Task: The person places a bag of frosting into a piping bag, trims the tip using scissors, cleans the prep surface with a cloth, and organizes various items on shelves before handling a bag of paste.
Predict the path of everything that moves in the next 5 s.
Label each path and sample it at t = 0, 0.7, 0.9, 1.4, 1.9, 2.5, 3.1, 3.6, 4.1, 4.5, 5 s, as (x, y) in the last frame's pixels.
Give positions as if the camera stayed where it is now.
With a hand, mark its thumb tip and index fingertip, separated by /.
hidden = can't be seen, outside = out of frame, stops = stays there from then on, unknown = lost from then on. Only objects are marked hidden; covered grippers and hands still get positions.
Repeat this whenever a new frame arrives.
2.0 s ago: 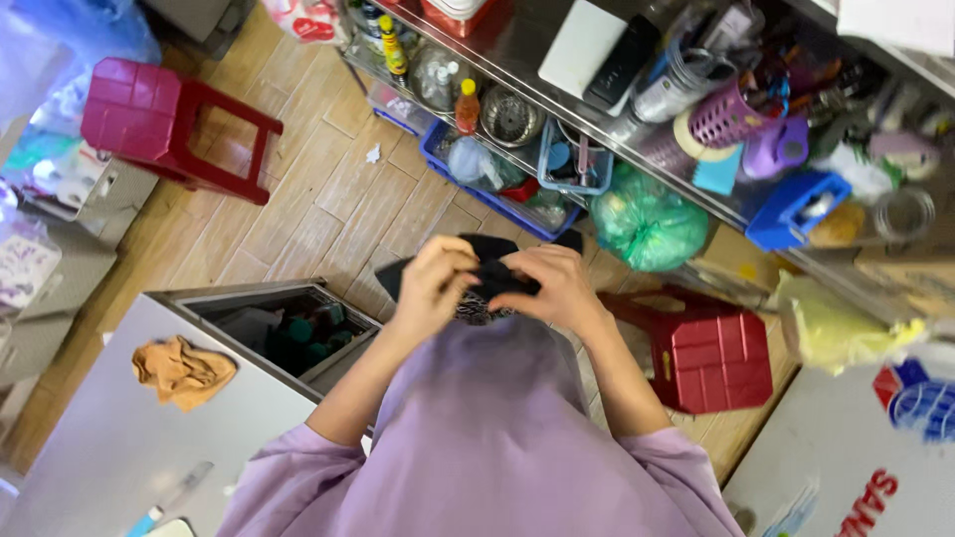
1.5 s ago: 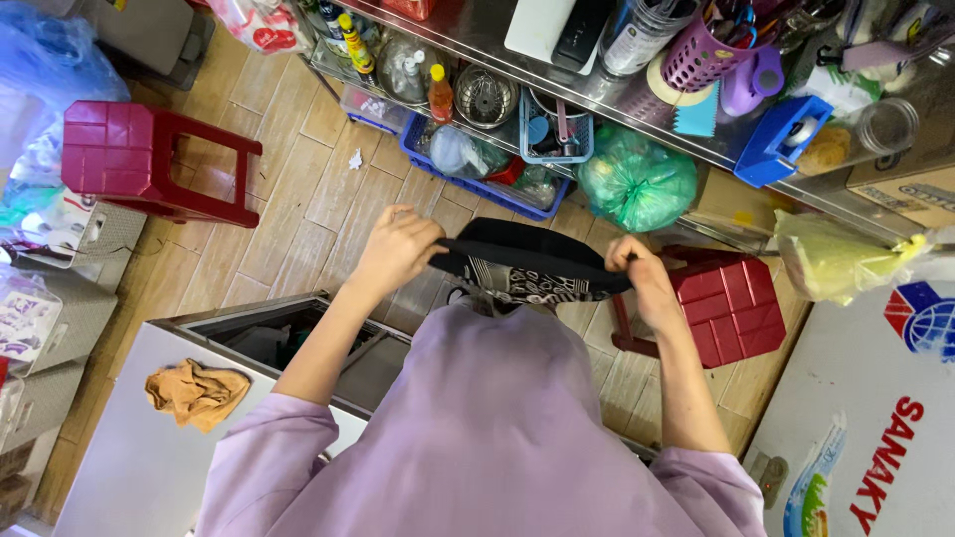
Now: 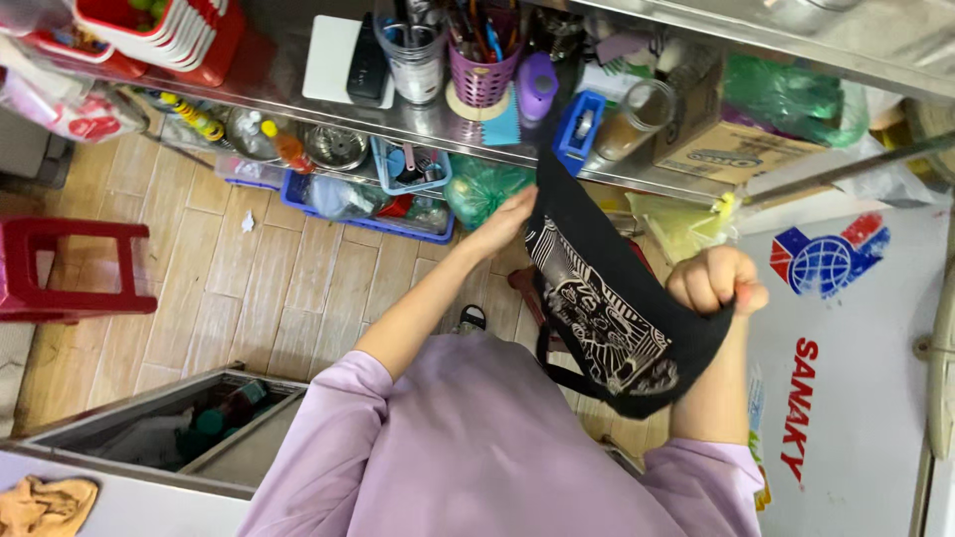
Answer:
black cloth with white print: (609, 306) (566, 261) (546, 270) (547, 249) (550, 254) (617, 264) (740, 116) stops
white scale with black phone on top: (351, 63) (351, 63) (351, 63) (351, 63) (351, 63) (351, 63) (351, 63) (346, 59) (311, 67) (282, 59) (282, 59)
clear plastic cup of utensils: (413, 57) (413, 57) (413, 57) (413, 57) (413, 57) (413, 57) (413, 57) (413, 57) (413, 57) (413, 57) (289, 33)
left hand: (535, 192)/(553, 176) (477, 258)/(474, 225) (517, 271)/(518, 246) (524, 250)/(547, 247) (552, 278)/(564, 247) (579, 228)/(576, 217) (478, 252)/(469, 239) (382, 107)/(349, 68) (359, 95)/(344, 41) (380, 49)/(374, 38) (323, 34)/(328, 39)
right hand: (753, 289)/(727, 293) (641, 254)/(645, 248) (618, 220)/(632, 200) (552, 290)/(548, 270) (574, 293)/(572, 276) (630, 266)/(643, 247) (794, 55)/(804, 52) (654, 249)/(679, 230) (499, 273)/(508, 258) (438, 260)/(445, 244) (454, 275)/(461, 263)

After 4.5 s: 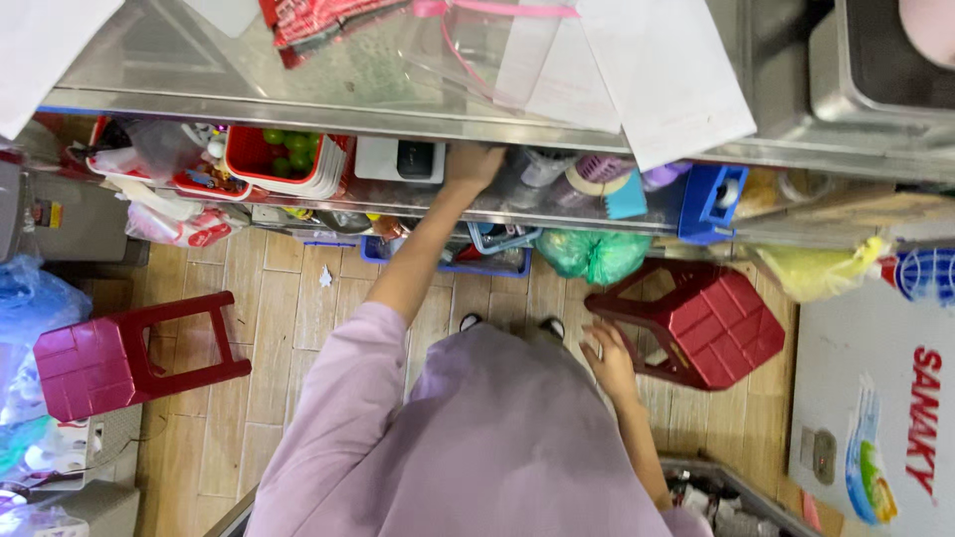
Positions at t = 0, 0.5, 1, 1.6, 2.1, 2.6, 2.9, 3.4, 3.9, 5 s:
clear plastic cup of utensils: (540, 169) (424, 143) (447, 139) (477, 134) stops
clear jar with white and yellow contents: hidden (474, 148) (474, 148) (525, 163) (518, 155) stops
purple perforated utensil holder: (600, 169) (600, 169) (600, 169) (600, 169) (609, 159) (565, 174) (555, 174) (552, 183) (557, 176) (568, 169)
light blue toothed scraper: (627, 197) (627, 197) (627, 197) (627, 197) (627, 197) (627, 197) (615, 179) (599, 177) (821, 263) (803, 179)
purple craft punch: (667, 175) (667, 175) (667, 175) (667, 175) (667, 175) (667, 175) (667, 175) (667, 175) (667, 175) (662, 193)
left hand: (504, 138)/(492, 124) (444, 129)/(448, 132) (550, 150)/(541, 134) (521, 165)/(503, 144) (640, 166)/(584, 132) (608, 179)/(540, 160) (600, 181)/(537, 173) (580, 198)/(526, 183) (590, 176)/(526, 167) (661, 214)/(668, 189)
right hand: (582, 341)/(585, 324) (597, 353)/(600, 338) (600, 352)/(600, 339) (632, 360)/(630, 347) (633, 354)/(630, 342) (633, 304)/(629, 288) (621, 196)/(638, 185) (597, 186)/(636, 162) (794, 277)/(804, 273) (685, 218)/(729, 182)

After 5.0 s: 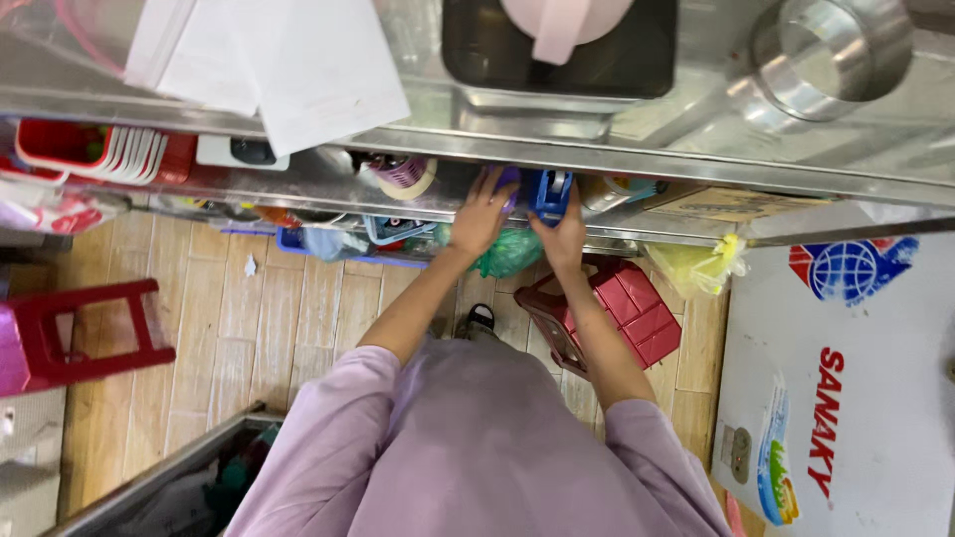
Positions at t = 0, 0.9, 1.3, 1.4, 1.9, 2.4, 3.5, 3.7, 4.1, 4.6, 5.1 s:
clear jar with white and yellow contents: (337, 143) (337, 143) (337, 143) (337, 143) (337, 143) (337, 143) (331, 128) (298, 151) (297, 160) stops
blue tape dispenser: (552, 195) (533, 185) stops
left hand: (509, 208)/(514, 183) (485, 105)/(480, 83) (481, 156)/(478, 129) (490, 198)/(482, 163) outside outside (209, 467)/(190, 458) (225, 438)/(207, 429) (223, 424)/(207, 419) (223, 426)/(206, 422) (248, 444)/(265, 416)
right hand: (527, 212)/(569, 176) (537, 260)/(574, 228) (547, 299)/(551, 279) (534, 284)/(536, 264) (416, 327)/(407, 318) (369, 392)/(364, 385) (315, 182)/(322, 148) (284, 211)/(284, 170) (367, 62)/(366, 47) (375, 55)/(375, 45) (276, 371)/(256, 335)

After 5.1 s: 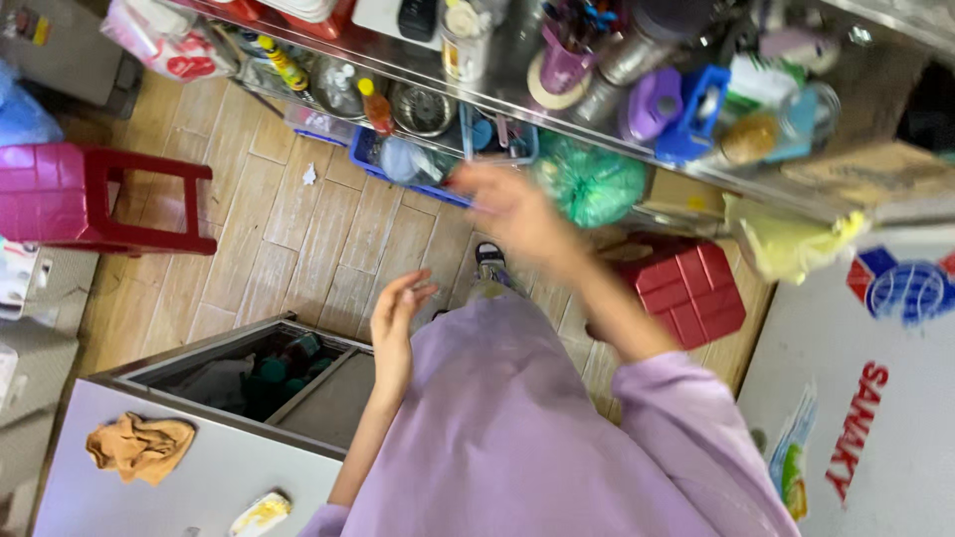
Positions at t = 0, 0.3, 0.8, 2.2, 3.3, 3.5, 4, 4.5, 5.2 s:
clear jar with golden contents: (773, 128) (773, 128) (773, 128) (773, 128) (778, 113) (783, 98) (798, 159) hidden hidden
left hand: (407, 293)/(420, 274) (467, 297)/(503, 289) (585, 343)/(570, 285) (576, 364)/(556, 335) (571, 328)/(546, 306) (584, 320)/(560, 297) (568, 396)/(539, 380) outside outside
right hand: (472, 217)/(460, 176) (434, 385)/(409, 346) (584, 340)/(575, 279) (659, 280)/(656, 268) (752, 118)/(778, 71) (730, 113)/(763, 62) (568, 412)/(554, 411) outside outside

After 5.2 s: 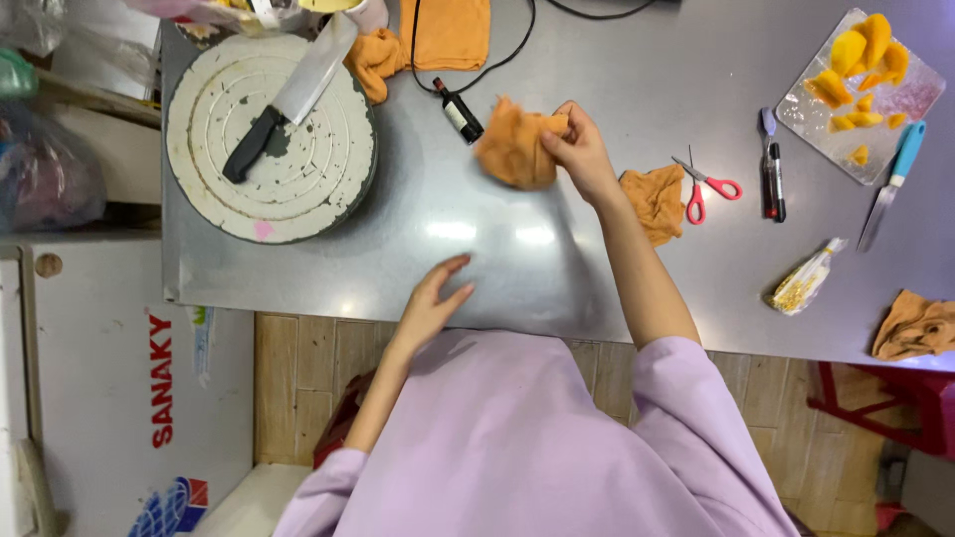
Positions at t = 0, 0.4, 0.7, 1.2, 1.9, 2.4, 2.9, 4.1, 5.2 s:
orange cleaning cloth: (518, 145) (560, 224) (568, 250) (572, 230) (566, 288) (545, 226) (518, 239) (414, 218) (500, 129)
miniature dark wine bottle: (460, 113) (460, 113) (460, 113) (460, 113) (460, 113) (460, 113) (460, 113) (460, 113) (320, 295)
left hand: (469, 289)/(463, 258) (538, 251)/(529, 205) (554, 229)/(550, 200) (511, 234)/(533, 232) (594, 267)/(607, 233) (554, 257)/(541, 221) (523, 243)/(517, 224) (321, 311)/(326, 295) (339, 305)/(326, 278)
right hand: (543, 133)/(554, 134) (623, 207)/(617, 197) (648, 237)/(585, 211) (634, 277)/(560, 226) (585, 272)/(574, 234) (553, 248)/(543, 211) (573, 261)/(529, 248) (383, 235)/(378, 203) (474, 121)/(494, 91)

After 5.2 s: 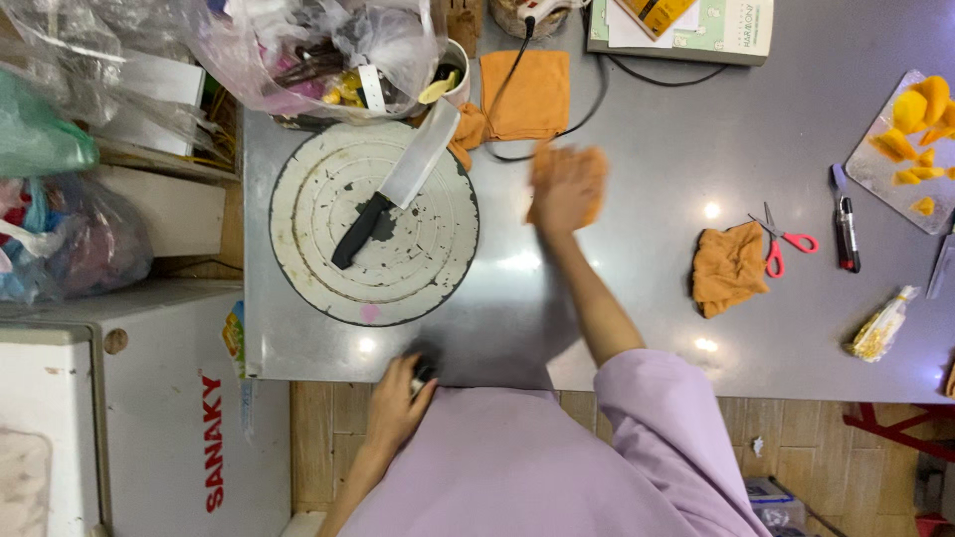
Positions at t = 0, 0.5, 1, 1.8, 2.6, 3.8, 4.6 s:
orange cleaning cloth: (567, 185) (598, 353) (295, 360) (565, 358) (596, 291) (768, 311) hidden
crumpled orange cloth: (728, 268) (728, 268) (728, 268) (728, 268) (614, 283) hidden hidden
miniature dark wine bottle: (421, 373) (282, 394) (329, 390) (642, 268) (555, 292) outside outside
small white and yellow piping bag: (882, 327) (882, 327) (882, 327) (882, 327) (882, 327) (886, 318) outside
left hand: (435, 379)/(419, 351) (300, 402)/(282, 376) (350, 395)/(325, 368) (645, 287)/(645, 254) (572, 280)/(571, 254) (857, 338)/(882, 317) outside
right hand: (543, 180)/(563, 151) (548, 319)/(550, 302) (290, 387)/(266, 371) (558, 375)/(545, 356) (595, 299)/(612, 276) outside outside

